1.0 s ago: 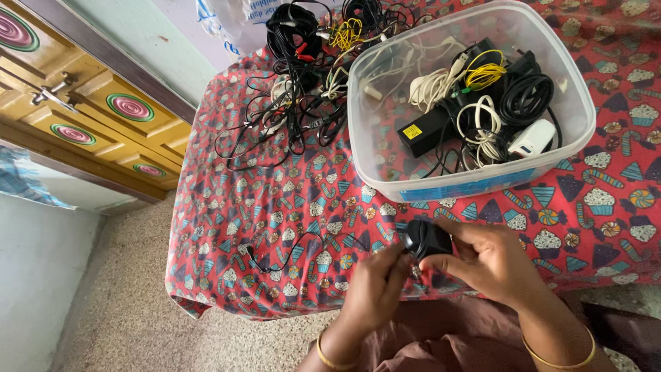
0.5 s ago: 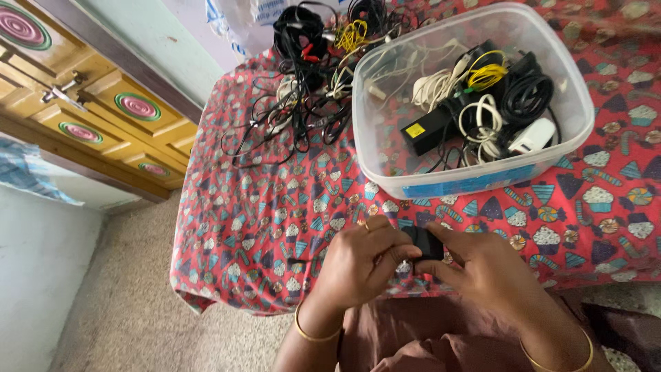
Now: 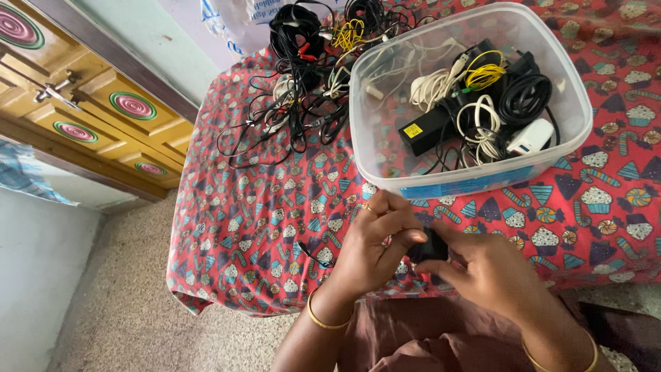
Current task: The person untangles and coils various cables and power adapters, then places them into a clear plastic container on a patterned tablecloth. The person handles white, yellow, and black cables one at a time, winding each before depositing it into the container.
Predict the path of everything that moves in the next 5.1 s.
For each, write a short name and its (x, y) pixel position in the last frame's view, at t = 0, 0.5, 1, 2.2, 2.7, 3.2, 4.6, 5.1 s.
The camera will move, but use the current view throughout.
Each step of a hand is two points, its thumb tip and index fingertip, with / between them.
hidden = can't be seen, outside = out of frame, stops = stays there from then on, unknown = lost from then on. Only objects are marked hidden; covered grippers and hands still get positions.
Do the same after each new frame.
black power adapter with cord: (430, 246) (416, 250) (410, 245) (443, 238) (447, 220) (447, 230) (444, 218) (430, 235)
left hand: (418, 234)/(417, 230) (392, 222)/(400, 227) (383, 234)/(393, 234) (418, 238)/(430, 242) (436, 271)/(435, 259) (418, 213)/(428, 213) (433, 270)/(434, 257) (425, 247)/(419, 244)
right hand: (417, 270)/(428, 227) (416, 279)/(423, 219) (415, 275)/(416, 219) (442, 267)/(451, 218) (443, 244)/(458, 204) (444, 260)/(448, 217) (444, 239)/(449, 206) (431, 266)/(440, 214)

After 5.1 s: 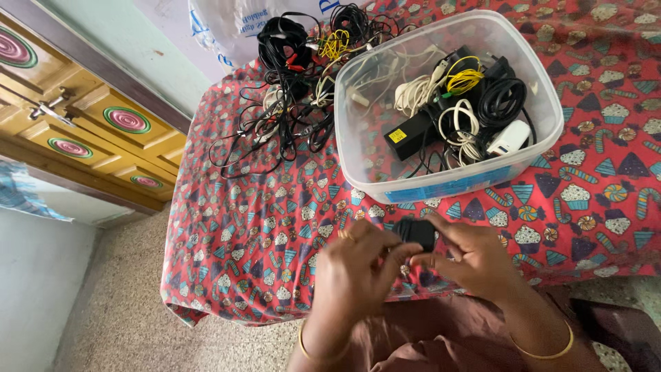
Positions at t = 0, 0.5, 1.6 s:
black power adapter with cord: (415, 235) (420, 250) (417, 232)
left hand: (408, 246)/(402, 244) (407, 233)/(411, 232) (419, 260)/(407, 248)
right hand: (419, 265)/(426, 214) (429, 276)/(425, 232) (423, 251)/(423, 221)

